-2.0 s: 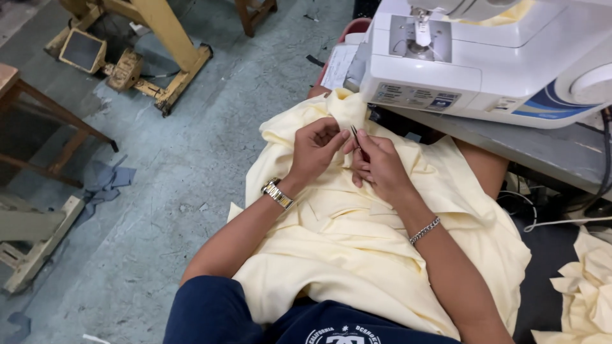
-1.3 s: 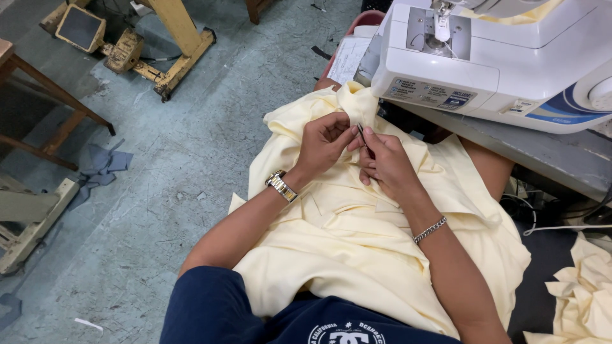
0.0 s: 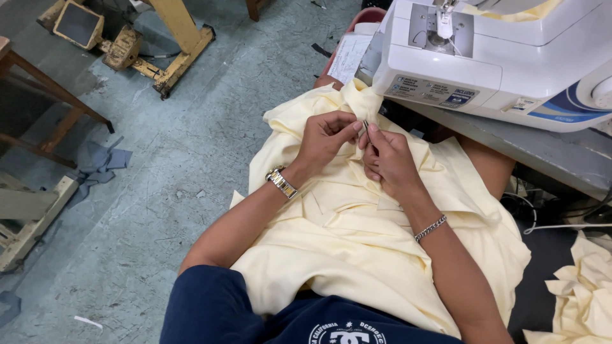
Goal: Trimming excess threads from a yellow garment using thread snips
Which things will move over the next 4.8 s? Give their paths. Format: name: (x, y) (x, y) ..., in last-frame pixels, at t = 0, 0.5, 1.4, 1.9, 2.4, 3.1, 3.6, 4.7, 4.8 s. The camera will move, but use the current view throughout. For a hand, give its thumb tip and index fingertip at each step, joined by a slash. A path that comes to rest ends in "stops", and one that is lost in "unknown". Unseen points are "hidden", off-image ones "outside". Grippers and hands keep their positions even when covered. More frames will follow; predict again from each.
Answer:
left hand: (360, 125)/(360, 122) (360, 127)/(361, 122) (360, 129)/(359, 117) (360, 131)/(358, 119) (362, 129)/(358, 119) (363, 130)/(359, 117) (365, 133)/(361, 122) (352, 131)/(353, 102) (351, 132)/(351, 99)

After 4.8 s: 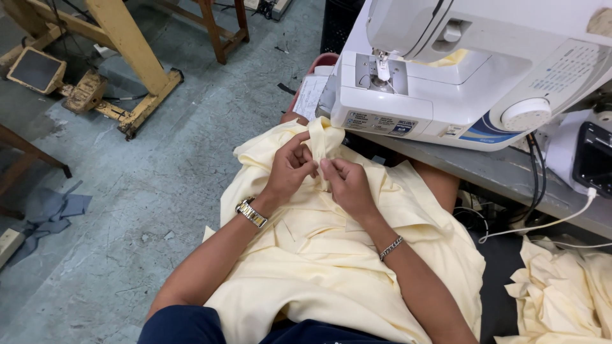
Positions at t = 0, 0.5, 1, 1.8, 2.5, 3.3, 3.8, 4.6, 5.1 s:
pale yellow garment: (333, 242) (333, 243) (335, 245) (349, 258) (344, 255) stops
red and black thread snips: (328, 169) (338, 174) (321, 190) (344, 200) (342, 191) (342, 190) (343, 188) (344, 183) (343, 182)
left hand: (316, 163)/(314, 133) (314, 160)/(324, 143) (314, 148)/(312, 153) (331, 165)/(327, 156) (328, 168)/(329, 158) (325, 167)/(326, 159) (330, 168)/(334, 162) stops
right hand: (324, 160)/(323, 176) (318, 169)/(326, 176) (310, 195)/(326, 199) (345, 175)/(328, 196) (343, 173)/(320, 184) (343, 173)/(321, 184) (343, 171)/(323, 185) (348, 169)/(331, 189) (347, 170)/(334, 191)

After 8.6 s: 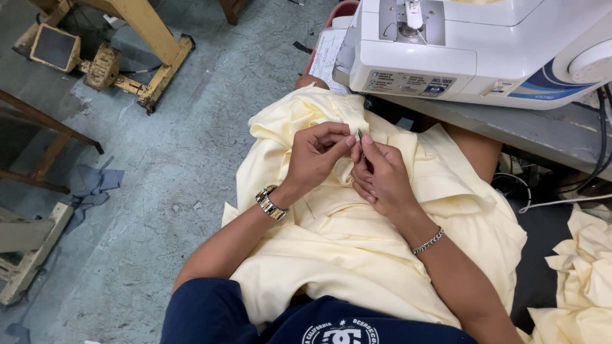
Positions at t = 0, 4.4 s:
pale yellow garment: (361, 230) (357, 217)
red and black thread snips: (364, 153) (337, 160)
left hand: (357, 140)/(359, 131) (335, 127)/(334, 132)

